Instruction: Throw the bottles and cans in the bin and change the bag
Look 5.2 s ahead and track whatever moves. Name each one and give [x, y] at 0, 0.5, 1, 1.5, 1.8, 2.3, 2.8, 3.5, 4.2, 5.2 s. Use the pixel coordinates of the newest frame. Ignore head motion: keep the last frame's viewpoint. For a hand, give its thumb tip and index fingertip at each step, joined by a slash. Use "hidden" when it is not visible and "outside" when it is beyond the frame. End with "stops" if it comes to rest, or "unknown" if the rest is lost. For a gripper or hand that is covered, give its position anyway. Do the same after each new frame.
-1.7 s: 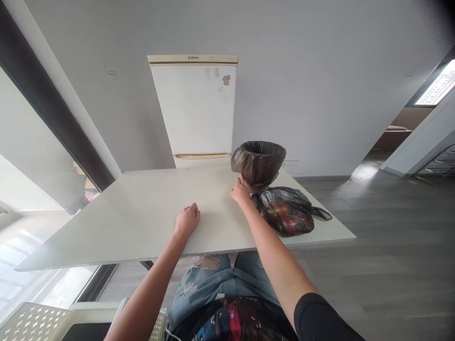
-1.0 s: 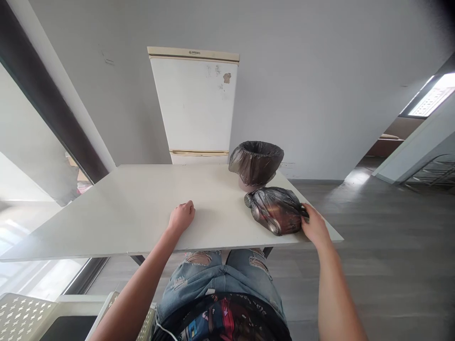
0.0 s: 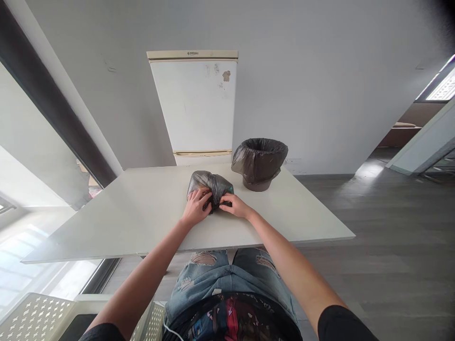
left hand: [209, 202]/[213, 195] [205, 193]/[207, 192] [197, 193]/[201, 190] [202, 193]/[206, 194] [195, 190]/[200, 190] [211, 198]/[211, 198] [198, 191]/[200, 193] [203, 194]/[204, 196] [197, 192]/[198, 195] [188, 189]/[189, 191]
right hand: [220, 207]/[221, 208] [226, 199]/[223, 187] [232, 189]/[230, 190] [225, 198]/[223, 200] [235, 187]/[234, 192] [234, 187]/[232, 193] [244, 183]/[243, 190] [241, 183]/[239, 188] [231, 188]/[229, 193] [227, 202]/[220, 204]

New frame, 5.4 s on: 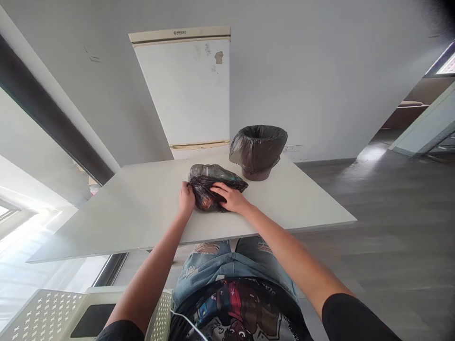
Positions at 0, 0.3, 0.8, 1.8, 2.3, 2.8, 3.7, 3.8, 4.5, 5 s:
black plastic bag: [213, 187] [218, 187] [215, 188] [214, 189] [219, 189] [222, 191] [216, 190] stops
clear plastic bottle with teal cap: hidden hidden hidden hidden hidden hidden [254, 221] [250, 216] [193, 179] [172, 170]
left hand: [190, 185]/[191, 188] [194, 184]/[194, 189] [194, 185]/[193, 189] [184, 182]/[189, 182] [185, 183]/[190, 184] [187, 182]/[191, 184] [180, 174]/[186, 175] [182, 175]/[194, 175] [190, 187]/[214, 191] [185, 187]/[191, 179]
right hand: [221, 200]/[210, 191] [217, 211]/[206, 198] [237, 182]/[229, 177] [230, 182]/[232, 185] [230, 183]/[228, 178] [231, 187]/[236, 178] [274, 231]/[276, 215] [267, 225]/[270, 209] [229, 197]/[225, 182] [235, 203]/[235, 205]

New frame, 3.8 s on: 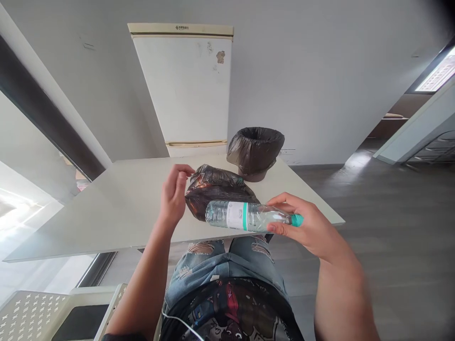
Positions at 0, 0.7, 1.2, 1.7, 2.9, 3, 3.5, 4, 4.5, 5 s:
black plastic bag: [219, 190] [219, 190] [219, 190] [219, 190] [215, 194] [215, 191] [220, 191] [205, 197] stops
clear plastic bottle with teal cap: [252, 217] [197, 177] [171, 169] [140, 169] [132, 172] stops
clear plastic bottle with teal cap: hidden hidden hidden hidden hidden hidden hidden [247, 216] [234, 230] [109, 189]
left hand: [182, 174]/[194, 174] [191, 186]/[213, 191] [184, 186]/[190, 178] [155, 182]/[142, 179] [141, 183]/[142, 193] [143, 183]/[144, 194] [145, 183]/[148, 193] [143, 179]/[141, 193] [230, 250]/[233, 215] [126, 197]/[106, 196]
right hand: [266, 226]/[269, 211] [230, 197]/[226, 182] [234, 203]/[233, 205] [251, 214]/[248, 218] [229, 184]/[222, 180] [227, 182]/[221, 176] [231, 184]/[233, 177] [254, 221]/[256, 206] [255, 241]/[254, 198] [263, 225]/[263, 226]

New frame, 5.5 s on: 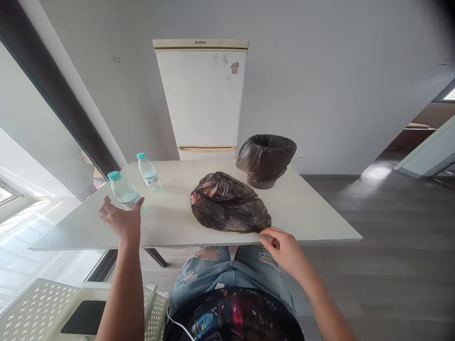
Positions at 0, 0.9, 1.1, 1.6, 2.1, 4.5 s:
black plastic bag: [227, 203] [230, 193] [229, 194] stops
orange soda can: hidden [215, 205] [219, 209] [238, 224] [220, 230] [176, 179]
left hand: [141, 198]/[113, 195] [195, 200]/[196, 204] [196, 199]/[197, 202] [201, 207]/[206, 196] [221, 244]/[221, 213] [216, 202]/[220, 189]
right hand: [262, 237]/[259, 238] [221, 203]/[214, 198] unknown

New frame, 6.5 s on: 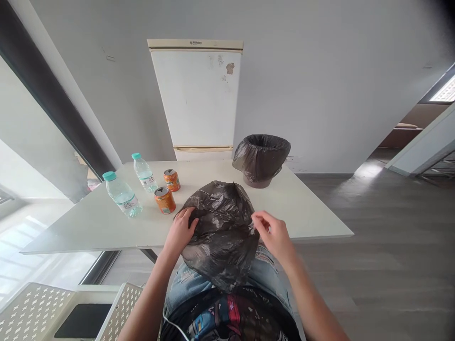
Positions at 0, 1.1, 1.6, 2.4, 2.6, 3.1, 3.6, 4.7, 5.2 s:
black plastic bag: [220, 232] [219, 236] [272, 187] [244, 245] [238, 244] [236, 201] [248, 209] [229, 213] [227, 214]
left hand: [196, 218]/[196, 209] [214, 201]/[217, 198] [213, 193]/[219, 188] [248, 204]/[226, 167] [229, 189]/[226, 180] [218, 207]/[220, 207] [200, 215]/[201, 206] [283, 215]/[275, 203] [251, 211]/[244, 199]
right hand: [252, 223]/[248, 226] [243, 207]/[241, 208] [300, 130]/[301, 126] [227, 194]/[224, 198] [217, 191]/[226, 188] [300, 174]/[313, 180] unknown

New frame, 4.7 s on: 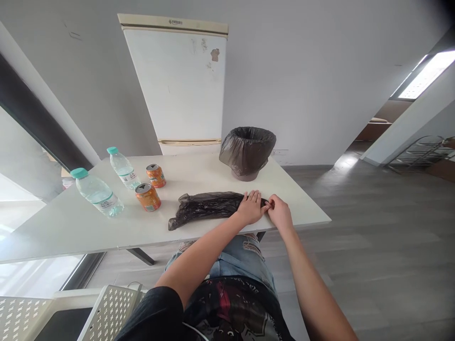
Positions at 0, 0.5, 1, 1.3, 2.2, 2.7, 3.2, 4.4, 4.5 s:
black plastic bag: [217, 207] [215, 208] [224, 208] [223, 205] [225, 205] [216, 205] [207, 209] stops
left hand: [268, 205]/[261, 194] [237, 204]/[231, 192] [198, 208]/[193, 196] [191, 210]/[188, 198] [197, 209]/[198, 197] [189, 208]/[193, 193] [194, 210]/[200, 198] [215, 209]/[215, 198] [213, 209]/[213, 198]
right hand: [268, 204]/[270, 206] [268, 203]/[272, 206] [267, 203]/[271, 207] [270, 190]/[268, 193] [262, 184]/[261, 176] [196, 212]/[198, 198] [215, 198]/[215, 188] [216, 206]/[215, 195] [217, 204]/[215, 195]

